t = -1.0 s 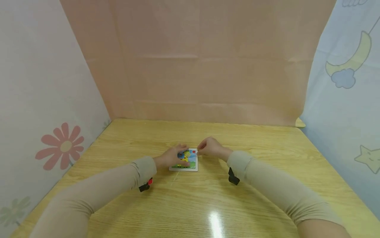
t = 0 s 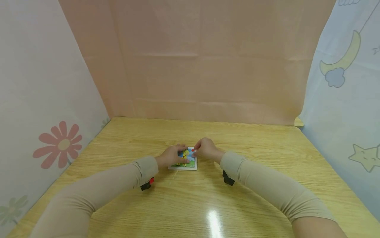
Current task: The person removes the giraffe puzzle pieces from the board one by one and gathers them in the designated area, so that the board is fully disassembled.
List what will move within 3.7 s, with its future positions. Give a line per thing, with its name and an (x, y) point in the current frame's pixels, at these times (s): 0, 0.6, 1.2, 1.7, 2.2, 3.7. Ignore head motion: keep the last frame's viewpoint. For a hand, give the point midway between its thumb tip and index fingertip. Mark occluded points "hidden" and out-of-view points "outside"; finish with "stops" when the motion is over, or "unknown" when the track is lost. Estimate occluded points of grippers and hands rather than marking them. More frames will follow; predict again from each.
blue puzzle piece with red spot: (192, 151) (192, 150) (191, 150) (191, 150) (195, 145) (210, 138)
right hand: (196, 154) (196, 154) (195, 153) (194, 151) (199, 144) (215, 136)

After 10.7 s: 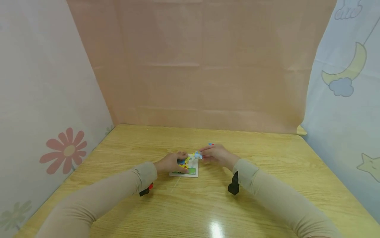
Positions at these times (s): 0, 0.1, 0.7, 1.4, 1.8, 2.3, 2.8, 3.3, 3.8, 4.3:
light blue puzzle piece with yellow tab: (198, 155) (199, 154) (215, 145) (225, 144) (226, 146) (226, 147) (226, 146) (226, 146) (225, 146) hidden
right hand: (203, 153) (205, 152) (220, 144) (231, 143) (232, 144) (232, 144) (231, 145) (231, 144) (230, 137) (220, 141)

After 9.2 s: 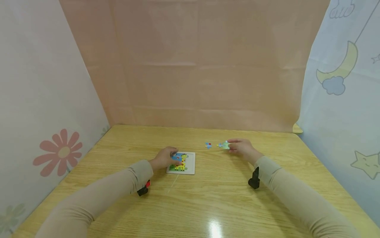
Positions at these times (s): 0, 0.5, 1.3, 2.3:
green puzzle piece: (226, 145) (234, 143) stops
right hand: (232, 145) (239, 143) (243, 145) (237, 141)

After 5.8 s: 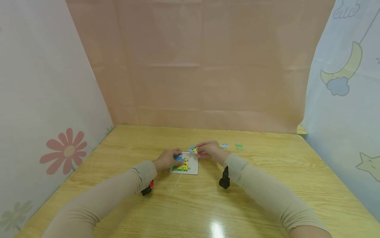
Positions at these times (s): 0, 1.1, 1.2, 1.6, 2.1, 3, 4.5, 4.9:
giraffe head puzzle piece: (194, 149) (211, 157) (211, 158) (211, 158) (211, 159) (209, 158) hidden hidden
right hand: (199, 149) (216, 156) (217, 157) (217, 158) (217, 158) (211, 154) (188, 163) (187, 162)

